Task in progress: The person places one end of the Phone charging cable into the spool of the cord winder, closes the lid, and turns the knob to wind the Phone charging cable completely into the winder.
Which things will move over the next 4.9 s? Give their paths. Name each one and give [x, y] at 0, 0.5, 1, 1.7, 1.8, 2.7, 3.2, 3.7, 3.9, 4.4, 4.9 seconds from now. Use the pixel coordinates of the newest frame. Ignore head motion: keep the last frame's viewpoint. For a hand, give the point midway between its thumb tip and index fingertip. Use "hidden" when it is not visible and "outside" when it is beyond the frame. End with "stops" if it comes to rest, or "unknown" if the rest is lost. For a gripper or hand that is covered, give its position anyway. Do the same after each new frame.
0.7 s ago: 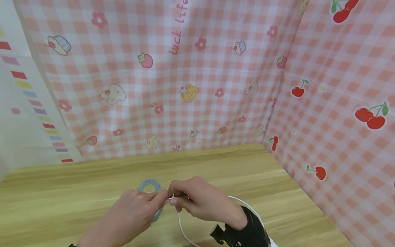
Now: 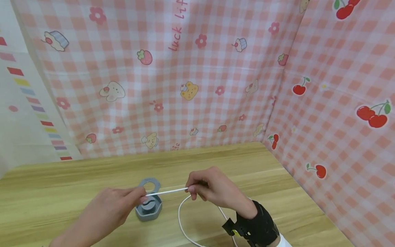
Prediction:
white phone charging cable: [170, 191] [157, 192] [145, 195] [143, 204] [143, 204] [198, 198] [153, 202] stops
left hand: [146, 198] [146, 197] [136, 198] [135, 205] [135, 206] [151, 204] [152, 205] [151, 202] [150, 205] [149, 200] [150, 201]
right hand: [186, 189] [163, 190] [154, 192] [151, 196] [152, 197] [152, 200] [157, 196] [159, 196] [157, 197] [158, 200] [160, 202]

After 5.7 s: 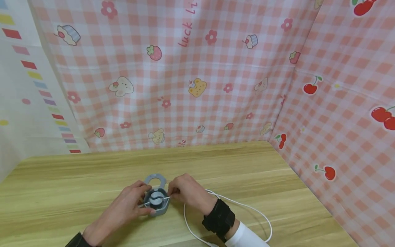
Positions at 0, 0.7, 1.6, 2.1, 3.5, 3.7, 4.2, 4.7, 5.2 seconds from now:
gray hexagonal cord winder: [157, 200] [157, 200] [157, 199] [161, 197] [171, 189] [170, 191] [175, 202] [179, 208] [173, 196]
white phone charging cable: [165, 198] [166, 199] [167, 199] [171, 195] [188, 188] [188, 189] [194, 203] [197, 210] [186, 195]
left hand: [155, 198] [155, 197] [156, 200] [159, 196] [163, 183] [162, 185] [167, 193] [171, 199] [163, 185]
right hand: [170, 193] [172, 195] [163, 198] [166, 194] [177, 187] [178, 185] [189, 169] [190, 163] [184, 176]

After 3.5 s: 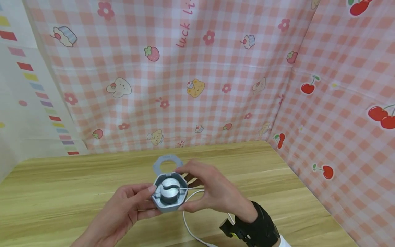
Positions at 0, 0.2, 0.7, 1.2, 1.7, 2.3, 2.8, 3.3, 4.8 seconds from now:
gray hexagonal cord winder: [170, 191] [169, 193] [174, 204] [178, 210] [171, 198] [165, 189] [168, 194] [169, 192] [191, 175]
white phone charging cable: [186, 189] [187, 190] [193, 204] [196, 211] [185, 196] [185, 203] [184, 210] [187, 201] [167, 177]
left hand: [162, 185] [161, 186] [166, 195] [170, 200] [161, 187] [159, 184] [162, 189] [164, 187] [134, 188]
right hand: [176, 188] [177, 186] [188, 170] [189, 164] [182, 177] [177, 176] [176, 181] [166, 189] [186, 174]

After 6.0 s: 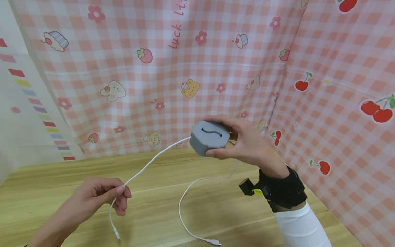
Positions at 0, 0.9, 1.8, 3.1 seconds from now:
gray hexagonal cord winder: [209, 138] [167, 69] [176, 33] hidden
white phone charging cable: [182, 141] [138, 83] [143, 40] hidden
left hand: [130, 191] [143, 170] [146, 173] unknown
right hand: [202, 137] [164, 70] [169, 37] unknown

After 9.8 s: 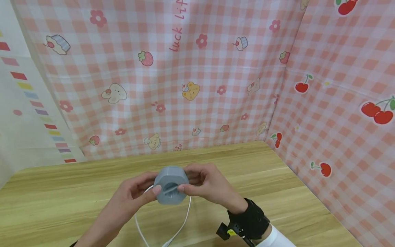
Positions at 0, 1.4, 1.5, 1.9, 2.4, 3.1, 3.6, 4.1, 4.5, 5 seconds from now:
gray hexagonal cord winder: [171, 185] [169, 198] [169, 198] [170, 197] [166, 200] [167, 197] [167, 198] [165, 197] [170, 198] [167, 204]
white phone charging cable: [137, 221] [144, 212] [144, 213] [151, 214] [145, 211] [148, 210] [147, 212] [144, 209] [150, 212] [144, 213]
left hand: [165, 178] [167, 187] [168, 187] [171, 188] [166, 186] [166, 185] [167, 187] [165, 186] [169, 186] [168, 191]
right hand: [177, 179] [171, 194] [171, 193] [175, 184] [168, 194] [169, 186] [170, 194] [168, 191] [171, 189] [169, 199]

